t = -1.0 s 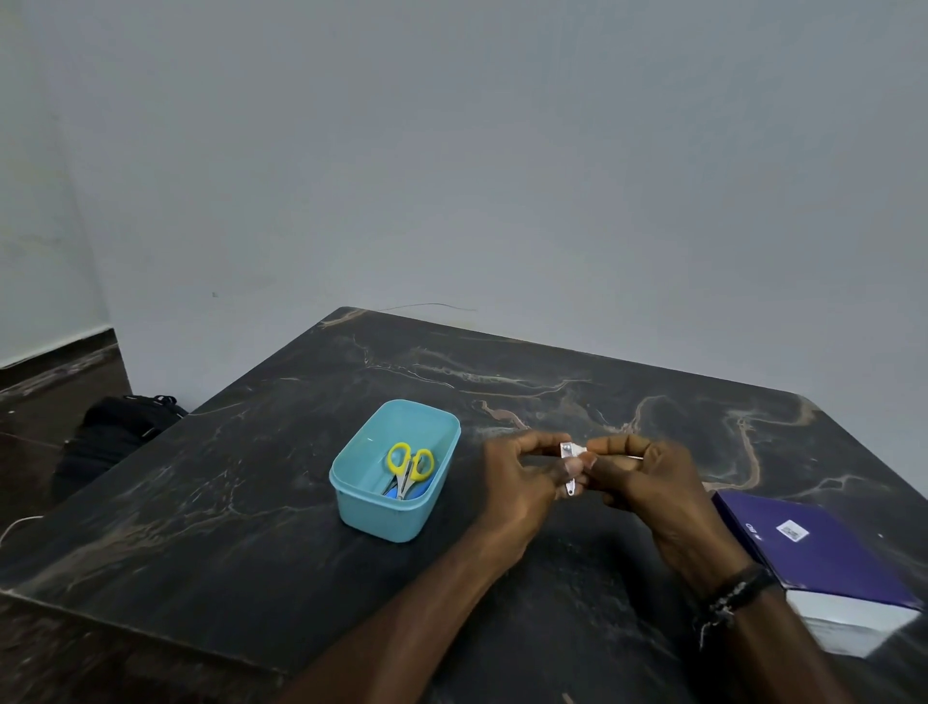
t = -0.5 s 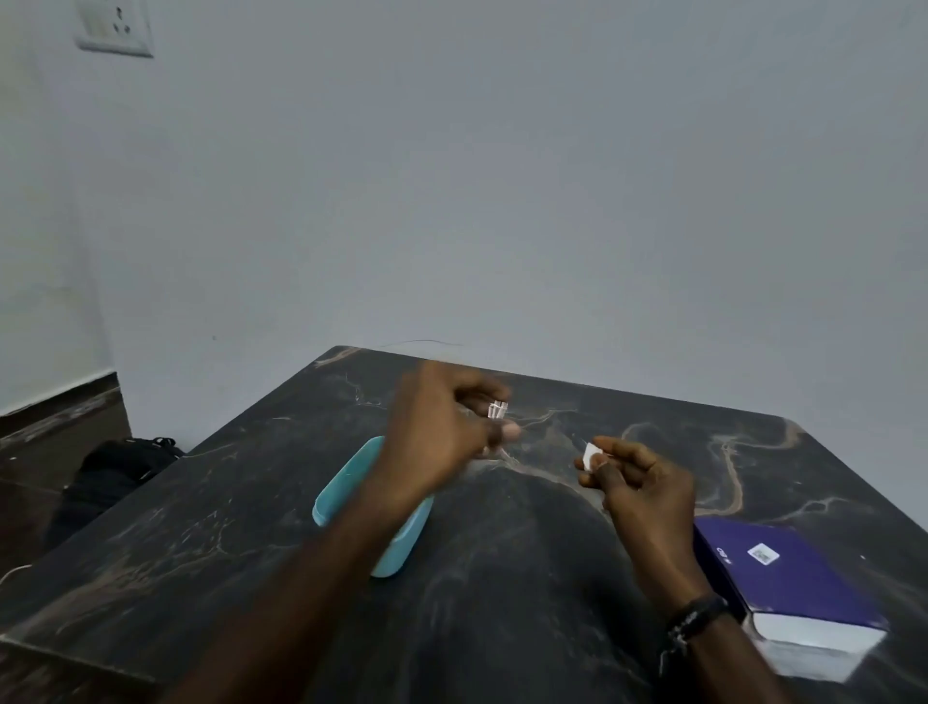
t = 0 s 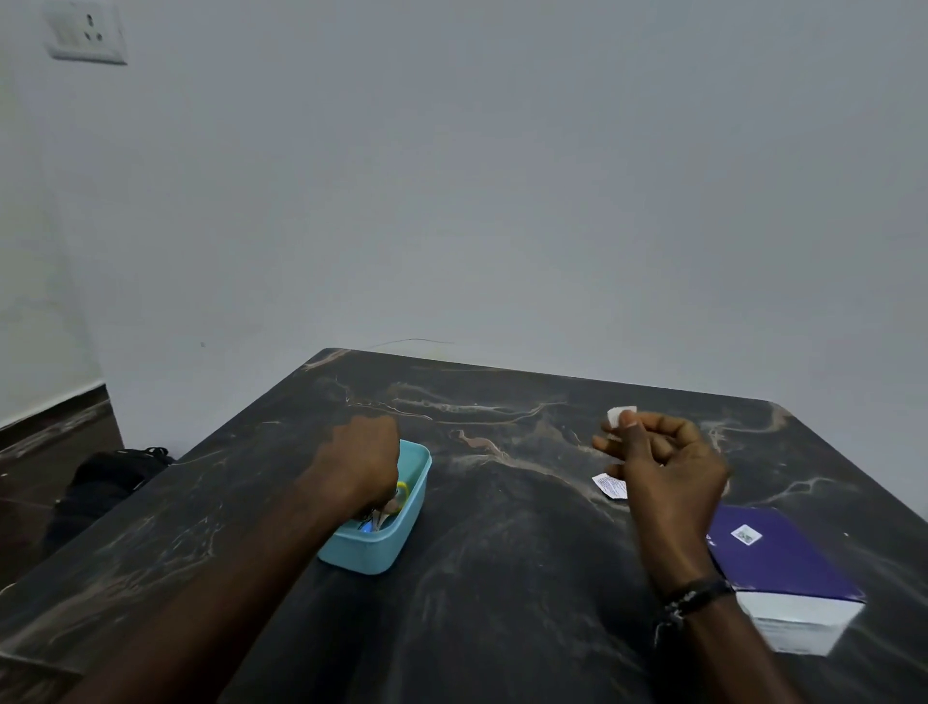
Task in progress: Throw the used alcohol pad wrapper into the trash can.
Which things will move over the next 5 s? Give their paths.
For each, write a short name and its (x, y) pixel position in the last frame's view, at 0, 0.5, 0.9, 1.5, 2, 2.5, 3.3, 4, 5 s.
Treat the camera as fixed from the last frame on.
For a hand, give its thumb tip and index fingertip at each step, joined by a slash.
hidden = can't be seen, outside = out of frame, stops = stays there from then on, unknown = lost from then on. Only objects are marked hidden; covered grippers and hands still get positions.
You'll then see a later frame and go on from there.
white alcohol pad: (621, 417) (643, 405) (647, 408) (591, 445) (558, 477) (557, 485) (556, 475) hidden hidden
printed alcohol pad wrapper: (612, 486) (612, 486) (620, 493) (565, 450) (556, 479) (557, 481) (559, 471) (553, 478) (556, 471)
left hand: (380, 483)/(386, 472) (543, 440)/(538, 427) (630, 455)/(611, 470) (552, 454)/(552, 447) (545, 476)/(556, 469) (548, 479)/(554, 475) (548, 473)/(549, 460) (548, 465)/(553, 467) (553, 482)/(550, 466)
right hand: (627, 412)/(631, 418) (656, 397)/(665, 402) (661, 408)/(672, 396) (591, 438)/(584, 430) (568, 475)/(568, 454) (562, 473)/(570, 450) (565, 472)/(564, 463) (585, 470)/(559, 474) (563, 477)/(562, 467)

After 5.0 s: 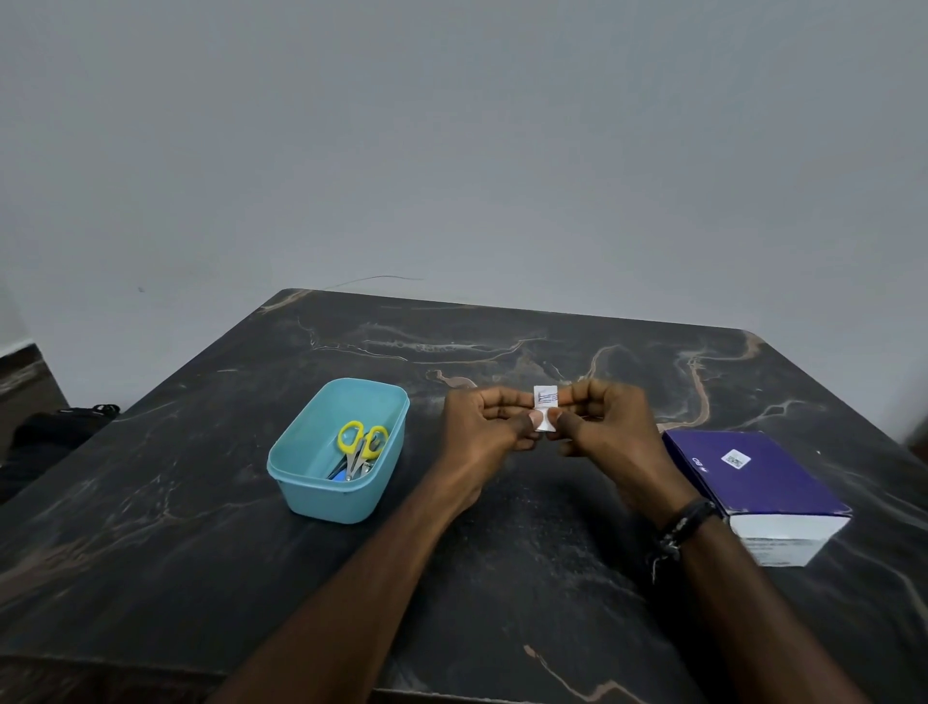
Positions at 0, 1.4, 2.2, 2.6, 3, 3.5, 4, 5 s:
printed alcohol pad wrapper: (545, 406) (536, 412) (540, 410) (526, 401) (518, 393) (525, 403) outside outside
left hand: (540, 418)/(537, 402) (521, 407)/(531, 397) (533, 409)/(532, 398) (521, 409)/(519, 391) (507, 398)/(510, 382) (511, 412)/(511, 393) outside outside
right hand: (551, 413)/(549, 403) (540, 407)/(537, 405) (542, 405)/(539, 403) (536, 406)/(540, 397) (530, 397)/(528, 391) (542, 419)/(533, 409) outside outside

